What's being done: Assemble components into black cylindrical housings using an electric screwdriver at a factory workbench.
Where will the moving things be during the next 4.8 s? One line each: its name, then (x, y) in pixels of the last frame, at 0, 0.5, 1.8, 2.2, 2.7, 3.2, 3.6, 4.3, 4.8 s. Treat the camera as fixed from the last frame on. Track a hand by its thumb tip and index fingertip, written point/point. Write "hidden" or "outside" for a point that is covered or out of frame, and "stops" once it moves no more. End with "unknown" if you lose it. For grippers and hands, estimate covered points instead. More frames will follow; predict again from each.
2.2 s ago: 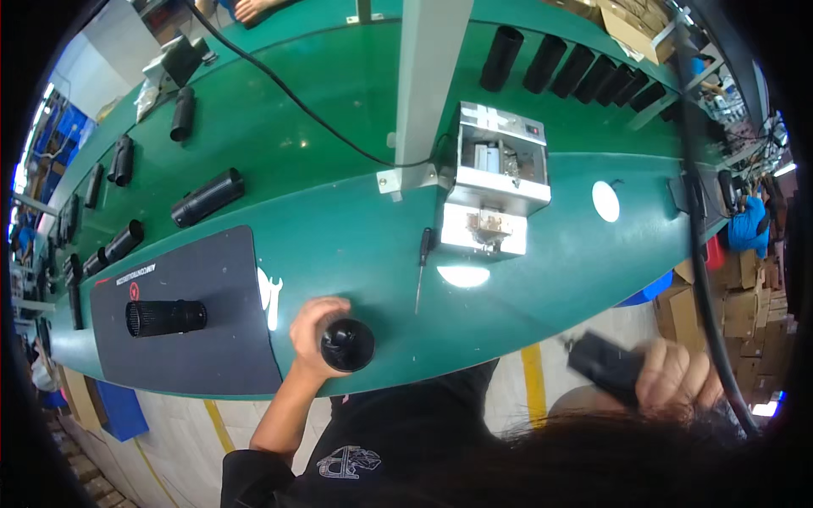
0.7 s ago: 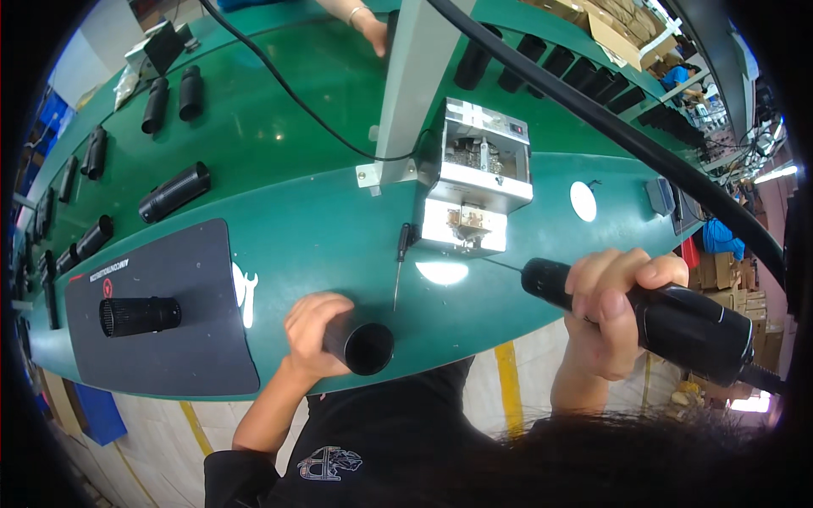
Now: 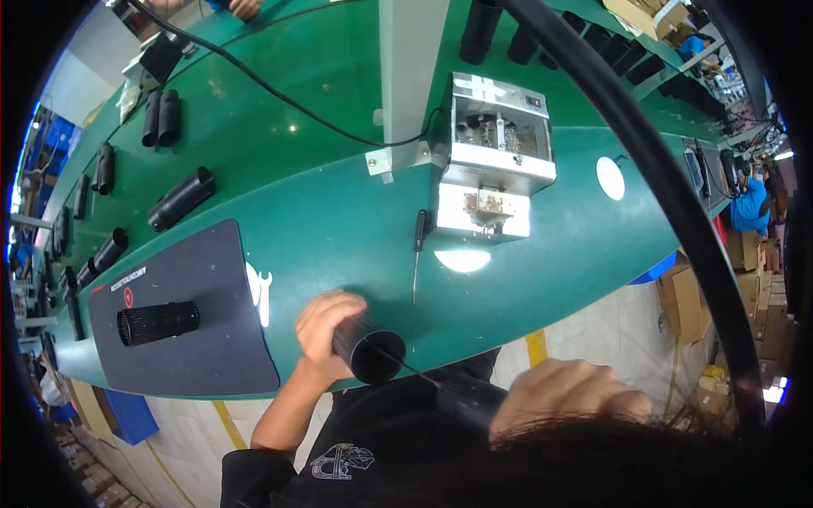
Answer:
black cylindrical housing: (368, 349) (366, 351) (367, 339) (380, 334) (382, 332) (387, 327) (392, 332) (393, 336) (392, 344)
black corded electric screwdriver: (508, 413) (473, 394) (663, 320) (664, 309) (659, 277) (649, 382) (485, 386) (480, 392) (468, 400)
left hand: (383, 331)/(357, 306) (381, 331)/(357, 308) (387, 332)/(357, 305) (388, 326)/(371, 298) (390, 323)/(372, 295) (393, 321)/(376, 292) (402, 324)/(382, 296) (401, 327)/(384, 299) (399, 336)/(384, 307)
right hand: (590, 488)/(602, 464) (526, 454)/(517, 437) (642, 319)/(688, 277) (655, 308)/(694, 270) (638, 261)/(679, 225) (701, 442)/(723, 419) (669, 473)/(695, 447) (663, 431)/(656, 428) (684, 456)/(679, 458)

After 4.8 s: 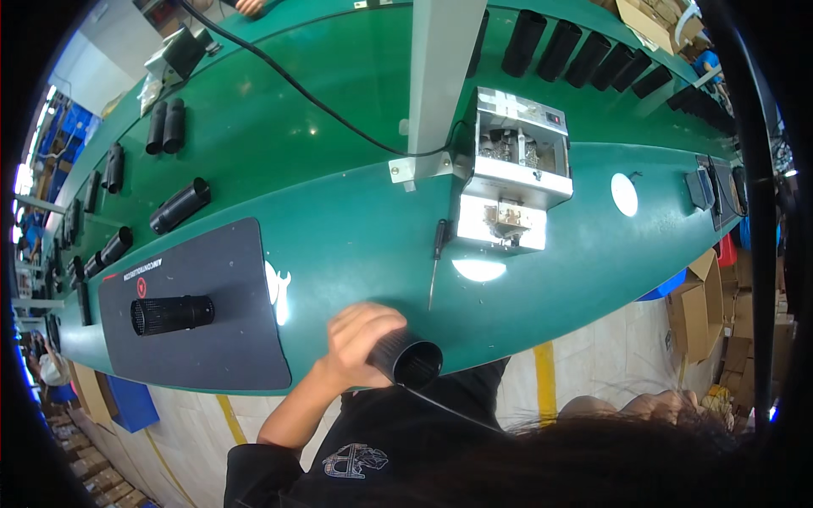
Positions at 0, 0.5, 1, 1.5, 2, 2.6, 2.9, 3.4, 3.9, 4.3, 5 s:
black cylindrical housing: (405, 358) (407, 355) (410, 352) (410, 345) (410, 341) (407, 321) (410, 315) (408, 321) (414, 321) (409, 339) (413, 341)
black corded electric screwdriver: (476, 422) (527, 416) (506, 397) (491, 385) (491, 382) (652, 352) (681, 255) (663, 287) (653, 359) (546, 388) (503, 367)
right hand: (678, 493)/(672, 494) (630, 479)/(602, 476) (612, 453)/(579, 446) (587, 441)/(560, 433) (576, 440)/(558, 428) (705, 406)/(725, 378) (669, 231)/(699, 216) (632, 277)/(669, 241) (698, 409)/(709, 393) (595, 461)/(633, 443) (582, 433)/(579, 406)

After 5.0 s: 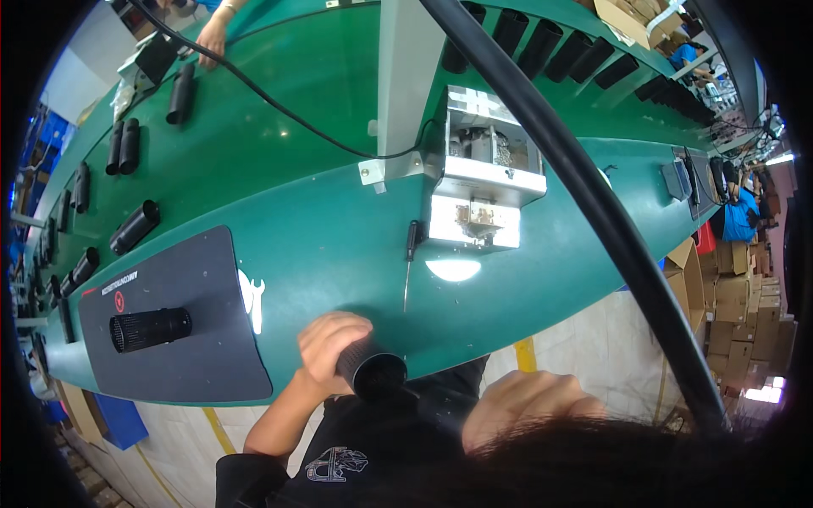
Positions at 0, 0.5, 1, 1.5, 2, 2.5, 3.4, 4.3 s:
black cylindrical housing: (371, 370) (365, 367) (346, 366) (397, 357) (342, 305) (242, 147) (250, 43) (250, 43)
black corded electric screwdriver: (457, 411) (448, 414) (444, 414) (624, 369) (618, 342) (588, 337) (620, 349) (622, 356)
left hand: (383, 356)/(365, 327) (382, 352)/(363, 327) (378, 351)/(361, 326) (387, 343)/(369, 312) (318, 313)/(323, 288) (284, 189)/(276, 153) (328, 248)/(329, 245) (426, 285)/(427, 275)
right hand: (546, 484)/(544, 454) (538, 481)/(530, 463) (578, 374)/(583, 385) (619, 374)/(648, 354) (599, 330)/(633, 311) (600, 338)/(630, 321) (605, 334)/(636, 318) (618, 351)/(644, 332)

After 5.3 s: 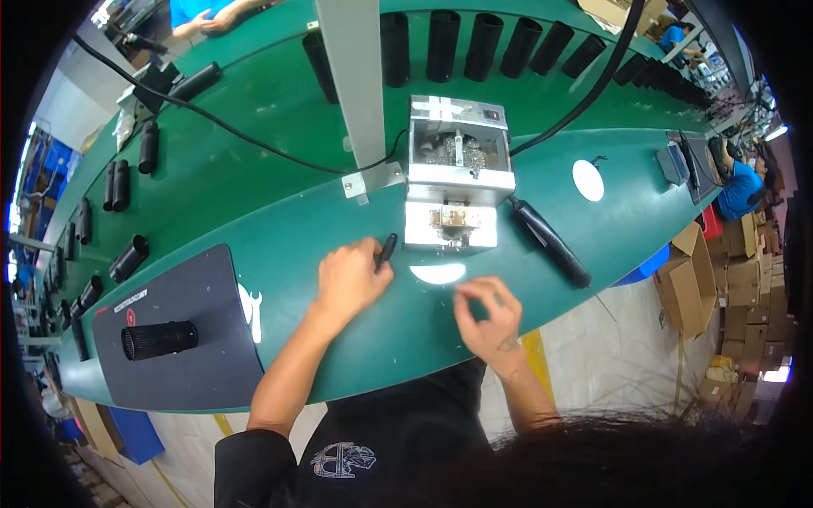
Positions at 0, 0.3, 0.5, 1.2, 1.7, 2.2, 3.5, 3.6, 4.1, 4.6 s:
small black-handled manual screwdriver: (384, 258) (410, 329) (439, 338) (481, 314) (487, 319) (496, 302) (469, 282) (468, 287) (459, 267) (465, 288)
white half-round plastic piece: (438, 273) (438, 273) (438, 273) (443, 273) (447, 273) (450, 270) (349, 285) (354, 285) (363, 281) (387, 266)
left hand: (384, 266)/(376, 256) (407, 340)/(407, 325) (430, 343)/(431, 333) (427, 282)/(424, 275) (424, 286)/(418, 284) (422, 283)/(423, 277) (348, 293)/(332, 300) (353, 296)/(336, 298) (370, 287)/(357, 267) (385, 274)/(380, 257)
right hand: (461, 294)/(461, 284) (429, 332)/(416, 315) (453, 344)/(451, 336) (494, 324)/(500, 315) (499, 330)/(507, 322) (501, 314)/(510, 308) (485, 292)/(487, 283) (486, 297)/(487, 288) (476, 277)/(477, 270) (483, 296)/(485, 287)

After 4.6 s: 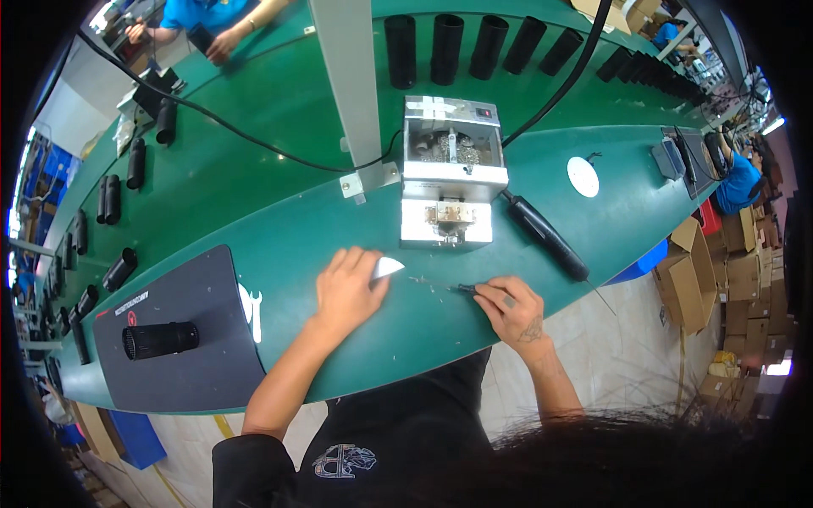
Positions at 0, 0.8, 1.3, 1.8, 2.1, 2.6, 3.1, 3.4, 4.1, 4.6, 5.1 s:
small black-handled manual screwdriver: (464, 288) (470, 302) (498, 286) (471, 277) (473, 299) (480, 309) (489, 320) (491, 321) (511, 305) (379, 313) (270, 313)
left hand: (382, 275)/(377, 258) (430, 306)/(426, 300) (418, 304)/(415, 298) (422, 360)/(419, 316) (442, 348)/(431, 287) (456, 336)/(458, 294) (446, 319)/(451, 308) (446, 318)/(447, 312) (442, 315)/(444, 307) (371, 320)/(359, 287) (276, 313)/(268, 300)
right hand: (482, 295)/(484, 287) (483, 308)/(484, 301) (509, 294)/(516, 286) (488, 285)/(490, 281) (492, 305)/(493, 302) (498, 316)/(501, 310) (503, 328)/(508, 325) (505, 329)/(511, 325) (524, 317)/(530, 311) (384, 306)/(387, 295) (389, 286)/(386, 259)

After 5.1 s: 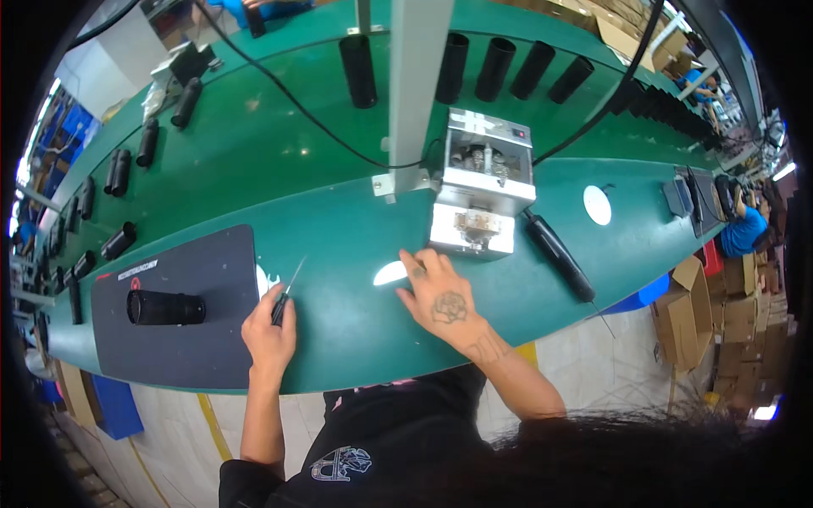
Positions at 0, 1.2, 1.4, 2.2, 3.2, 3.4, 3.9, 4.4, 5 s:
white half-round plastic piece: (393, 272) (441, 313) (445, 316) (442, 320) (418, 327) (417, 338) (413, 359) (427, 382) (421, 379)
left hand: (288, 302)/(282, 288) (441, 367)/(431, 319) (455, 412)/(466, 386) (437, 357)/(450, 372) (442, 355)/(460, 372) (441, 356)/(460, 373) (439, 351)/(460, 370) (436, 354)/(454, 367) (428, 354)/(440, 367)
right hand: (405, 288)/(406, 261) (458, 316)/(457, 312) (465, 318)/(463, 313) (446, 326)/(447, 324) (437, 329)/(432, 324) (435, 339)/(430, 333) (436, 363)/(430, 356) (450, 384)/(441, 376) (446, 379)/(436, 373)

